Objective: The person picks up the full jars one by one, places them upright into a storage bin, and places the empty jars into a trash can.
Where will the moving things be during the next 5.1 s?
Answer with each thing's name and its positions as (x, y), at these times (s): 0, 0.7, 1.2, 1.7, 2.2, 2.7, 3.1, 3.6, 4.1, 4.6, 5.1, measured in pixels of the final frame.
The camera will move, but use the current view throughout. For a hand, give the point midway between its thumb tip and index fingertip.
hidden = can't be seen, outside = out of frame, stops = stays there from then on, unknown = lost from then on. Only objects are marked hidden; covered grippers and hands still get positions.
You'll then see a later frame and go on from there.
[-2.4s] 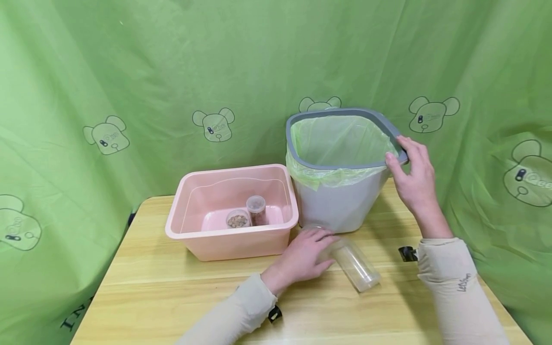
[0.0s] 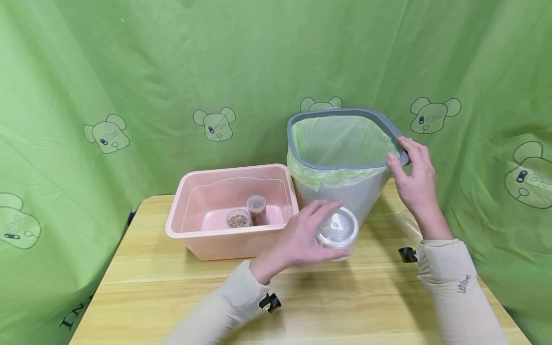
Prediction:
wide clear empty plastic jar: (336, 229) (331, 185) (328, 147) (322, 138) (319, 140) (320, 142) (321, 143) (321, 144) hidden hidden hidden
left hand: (358, 228) (351, 178) (343, 140) (337, 130) (334, 134) (335, 136) (335, 138) (336, 141) (332, 141) (332, 140) (320, 158)

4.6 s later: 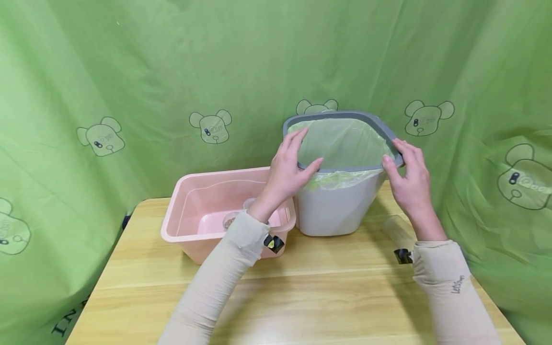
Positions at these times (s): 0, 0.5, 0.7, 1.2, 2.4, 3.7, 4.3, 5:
tall narrow clear empty plastic jar: (401, 236) (401, 236) (401, 236) (401, 236) (390, 247) (389, 236) (399, 223) (410, 194)
left hand: (328, 142) (316, 160) (301, 179) (248, 219) (243, 228) stops

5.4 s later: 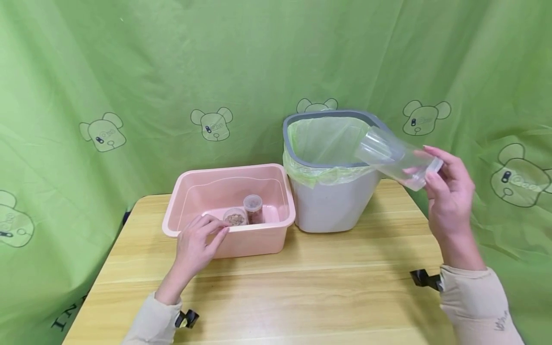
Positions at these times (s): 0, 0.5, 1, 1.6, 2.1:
tall narrow clear empty plastic jar: (398, 159) (378, 151) (367, 147) (366, 146) (354, 153)
right hand: (435, 161) (411, 152) (402, 147) (396, 140) (376, 144)

